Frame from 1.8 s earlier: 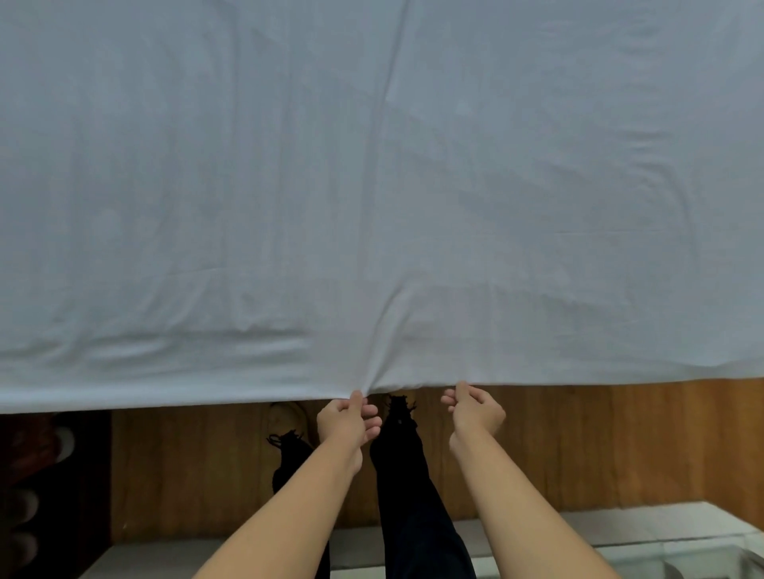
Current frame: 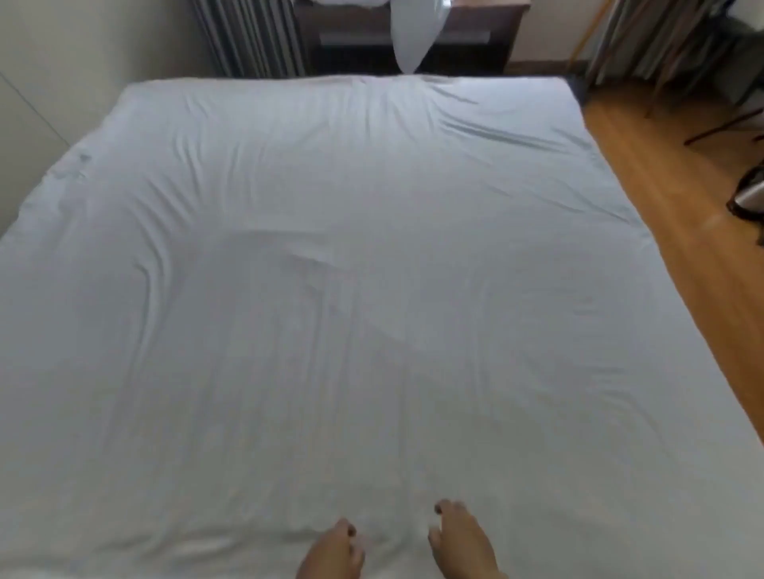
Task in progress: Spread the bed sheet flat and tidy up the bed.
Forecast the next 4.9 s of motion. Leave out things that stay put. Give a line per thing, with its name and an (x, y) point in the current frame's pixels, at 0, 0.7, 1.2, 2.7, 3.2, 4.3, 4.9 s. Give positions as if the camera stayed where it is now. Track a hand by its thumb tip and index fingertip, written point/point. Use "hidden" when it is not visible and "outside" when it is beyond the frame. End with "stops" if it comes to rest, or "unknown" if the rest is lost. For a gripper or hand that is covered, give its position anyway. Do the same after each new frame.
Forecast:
white bed sheet: (358, 298) (358, 298) (358, 298) (358, 298) (358, 298) (495, 129) (499, 118)

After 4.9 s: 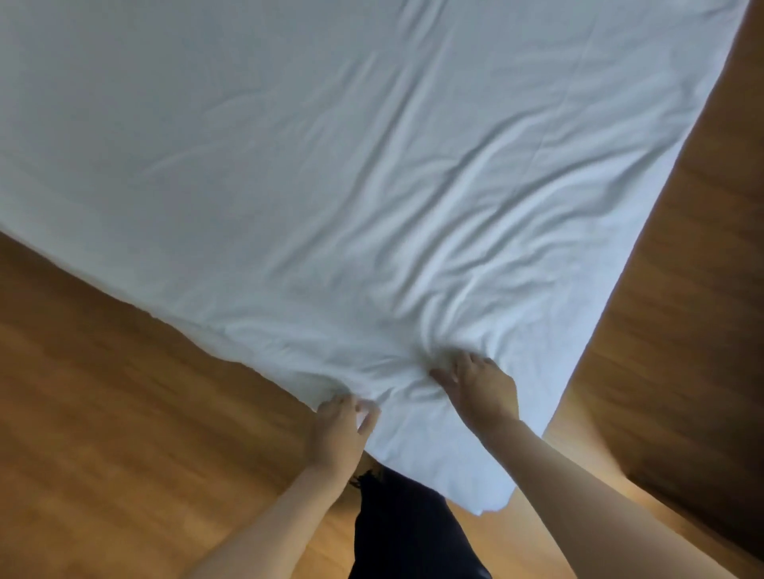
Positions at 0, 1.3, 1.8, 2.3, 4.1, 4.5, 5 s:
white bed sheet: (358, 167) (379, 162) (375, 154) (371, 147) (746, 65) stops
left hand: (382, 419)/(360, 429) (462, 500)/(482, 527) unknown
right hand: (432, 371)/(455, 368) (532, 482)/(534, 491) unknown

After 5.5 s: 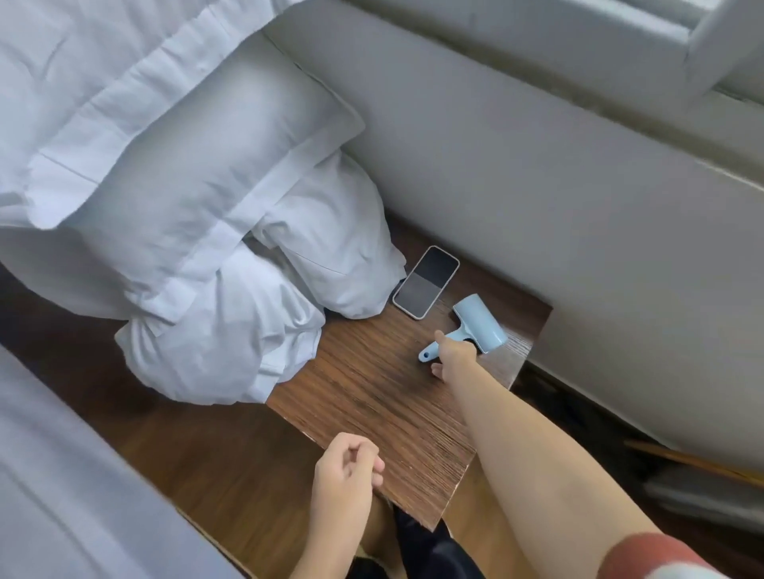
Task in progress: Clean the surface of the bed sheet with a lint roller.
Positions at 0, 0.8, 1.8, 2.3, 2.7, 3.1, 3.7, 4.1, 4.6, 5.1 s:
light blue lint roller: (470, 328) (363, 413) outside outside outside outside outside outside outside outside
left hand: (367, 446)/(379, 456) (285, 465)/(253, 424) outside unknown
right hand: (434, 331)/(445, 349) (347, 465)/(348, 460) outside outside unknown

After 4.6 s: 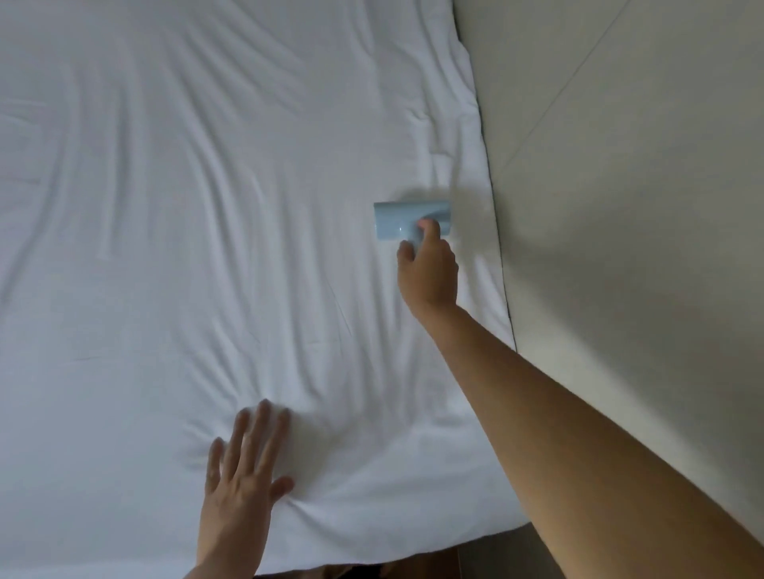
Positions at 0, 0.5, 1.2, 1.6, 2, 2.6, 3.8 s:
light blue lint roller: (412, 224) (408, 244) (428, 444) (437, 513) (392, 320) (341, 221) (352, 498)
left hand: (286, 506)/(286, 415) (284, 499)/(284, 411) (285, 491)/(281, 411) (287, 497)/(282, 410) (289, 506)/(282, 412) (291, 498)/(279, 412) (225, 557)/(223, 463)
right hand: (409, 243)/(421, 226) (407, 262)/(410, 242) (421, 489)/(437, 440) outside/(429, 519) (392, 359)/(399, 320) (339, 238)/(350, 217) (349, 569)/(339, 501)

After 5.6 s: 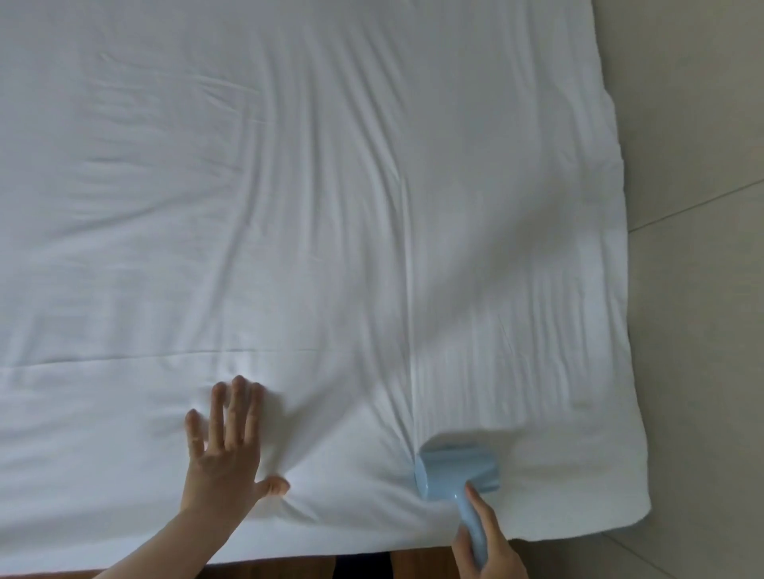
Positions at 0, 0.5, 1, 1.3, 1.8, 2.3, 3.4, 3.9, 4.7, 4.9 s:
light blue lint roller: (460, 481) (455, 383) (356, 135) (362, 214) (366, 404) (371, 522) (317, 312) (311, 459) (325, 523) (313, 294)
left hand: (283, 521)/(252, 399) (201, 477)/(207, 343) (214, 451)/(206, 336) (225, 434)/(202, 328) (225, 431)/(203, 327) (225, 431)/(204, 327) (224, 432)/(202, 329) (215, 442)/(209, 334) (193, 433)/(201, 328) (152, 435)/(169, 328)
right hand: (459, 547)/(472, 484) (462, 420)/(452, 382) (363, 147)/(363, 142) (369, 232)/(371, 225) (368, 437)/(374, 422) (372, 565)/(377, 549) (314, 335)/(325, 321) (295, 501)/(306, 467) (315, 569)/(330, 544) (325, 322)/(324, 313)

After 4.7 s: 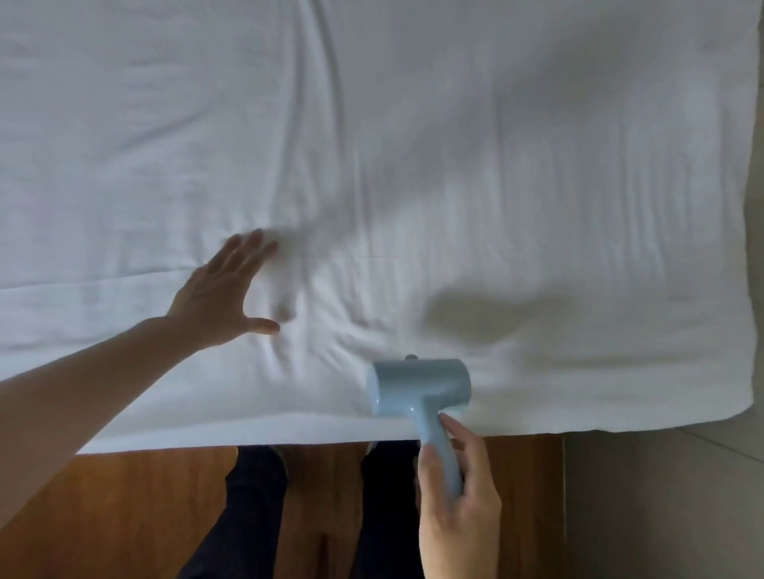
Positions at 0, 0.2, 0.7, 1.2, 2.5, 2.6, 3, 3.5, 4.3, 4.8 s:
light blue lint roller: (423, 400) (389, 171) (324, 81) (341, 362) (199, 28) (205, 61) (227, 311) (243, 423) (79, 18) (130, 214)
left hand: (279, 333)/(271, 233) (242, 338)/(240, 235) (244, 332)/(237, 235) (244, 336)/(236, 235) (96, 292)/(42, 200) (97, 291)/(39, 198) (89, 294)/(48, 201) (87, 295)/(50, 203) (39, 245)/outside (43, 249)/outside
right hand: (419, 437)/(429, 418) (405, 203)/(402, 194) (330, 103)/(331, 98) (340, 408)/(344, 384) (205, 45)/(203, 39) (212, 80)/(217, 71) (229, 351)/(237, 324) (236, 473)/(241, 450) (77, 16)/(93, 43) (125, 235)/(156, 220)

